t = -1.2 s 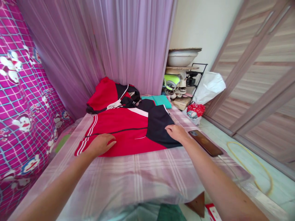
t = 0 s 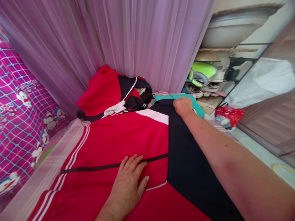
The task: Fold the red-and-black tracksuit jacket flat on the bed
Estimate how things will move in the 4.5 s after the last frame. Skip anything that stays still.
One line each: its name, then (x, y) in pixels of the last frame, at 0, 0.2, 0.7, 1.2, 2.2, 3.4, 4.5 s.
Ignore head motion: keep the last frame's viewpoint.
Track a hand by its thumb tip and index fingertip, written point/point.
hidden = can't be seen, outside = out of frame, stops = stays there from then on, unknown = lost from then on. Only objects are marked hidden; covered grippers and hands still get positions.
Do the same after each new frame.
red-and-black tracksuit jacket: (145, 153) (145, 154) (144, 152) (138, 153) (146, 161) (144, 160) (140, 162)
left hand: (146, 177)/(148, 164) (146, 177)/(148, 164) (146, 176)/(148, 163) (148, 174)/(147, 159) (83, 192)/(88, 180) (63, 194)/(66, 180) (108, 209)/(112, 185)
right hand: (176, 104)/(175, 105) (172, 104)/(172, 105) (146, 119)/(143, 117) (141, 141)/(137, 136) (215, 150)/(210, 140) (217, 144)/(212, 141) (188, 183)/(183, 165)

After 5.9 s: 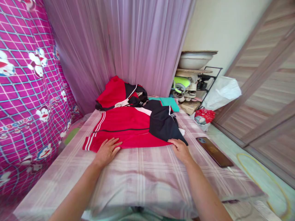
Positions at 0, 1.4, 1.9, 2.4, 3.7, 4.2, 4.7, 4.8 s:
left hand: (120, 148)/(122, 143) (119, 153)/(122, 146) (117, 152)/(118, 145) (116, 151)/(114, 144) (115, 152)/(117, 143) (115, 151)/(117, 142) (117, 149)/(118, 142) (117, 148)/(118, 142)
right hand: (173, 145)/(167, 142) (171, 145)/(170, 147) (170, 152)/(166, 149) (168, 155)/(164, 150) (172, 147)/(170, 148) stops

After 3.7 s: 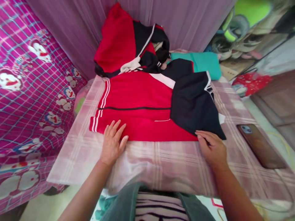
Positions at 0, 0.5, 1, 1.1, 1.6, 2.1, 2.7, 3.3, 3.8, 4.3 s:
red-and-black tracksuit jacket: (154, 107) (151, 107) (155, 108) (156, 107) (154, 110) (154, 112) (154, 110) (155, 113) (155, 116) (156, 118)
left hand: (125, 136)/(126, 124) (125, 134)/(126, 124) (127, 132)/(127, 122) (127, 132)/(127, 122) (126, 131)/(125, 123) (128, 132)/(126, 123) (105, 132)/(108, 121) (103, 137)/(107, 127) (132, 131)/(135, 121) (129, 143)/(134, 134)
right hand: (198, 136)/(193, 135) (198, 134)/(193, 134) (198, 132)/(192, 132) (198, 132)/(192, 132) (198, 132)/(191, 132) (198, 136)/(191, 132) (205, 136)/(196, 128) (207, 139)/(198, 132) (189, 125)/(184, 119) (184, 137)/(179, 129)

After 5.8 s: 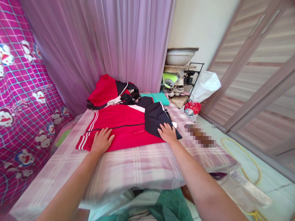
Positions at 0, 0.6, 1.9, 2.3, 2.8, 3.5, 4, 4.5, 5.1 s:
left hand: (113, 136)/(111, 130) (109, 137)/(111, 134) (109, 138)/(109, 138) stops
right hand: (159, 128)/(160, 124) (165, 130)/(165, 127) (176, 127)/(175, 124) (169, 131)/(166, 130) (172, 131)/(169, 131) (173, 125)/(170, 125) (162, 107)/(165, 105) (154, 103)/(153, 100) (151, 130)/(148, 128)

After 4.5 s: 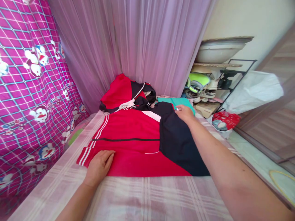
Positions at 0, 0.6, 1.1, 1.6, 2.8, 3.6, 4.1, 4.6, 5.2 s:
left hand: (114, 155)/(116, 153) (113, 155)/(116, 151) (128, 145)/(128, 140) (150, 138)/(148, 134) (115, 129)/(117, 128) (111, 139)/(115, 135) (108, 157)/(116, 155) (113, 161)/(117, 157) (130, 150)/(128, 140)
right hand: (176, 112)/(174, 109) (170, 155)/(166, 150) (202, 165)/(193, 157) (206, 163)/(197, 159) (205, 162)/(198, 157) (205, 162)/(197, 156) (209, 163)/(202, 159) (207, 160)/(199, 152) (143, 145)/(145, 137)

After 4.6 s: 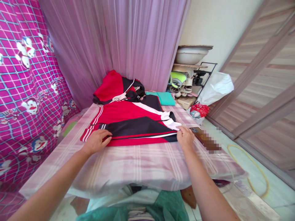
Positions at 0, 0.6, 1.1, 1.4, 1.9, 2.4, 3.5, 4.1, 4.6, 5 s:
left hand: (111, 136)/(113, 135) (124, 131)/(122, 124) (125, 130)/(121, 124) (148, 130)/(144, 126) (124, 131)/(122, 124) (125, 131)/(122, 124) (126, 123)/(122, 124) (125, 119)/(123, 115) stops
right hand: (179, 130)/(174, 127) (134, 126)/(136, 121) (166, 131)/(164, 126) (166, 131)/(165, 126) (166, 131)/(165, 126) (130, 127)/(129, 122) (150, 119)/(150, 117) (153, 111)/(154, 109) (140, 109)/(140, 107) (131, 108)/(131, 107)

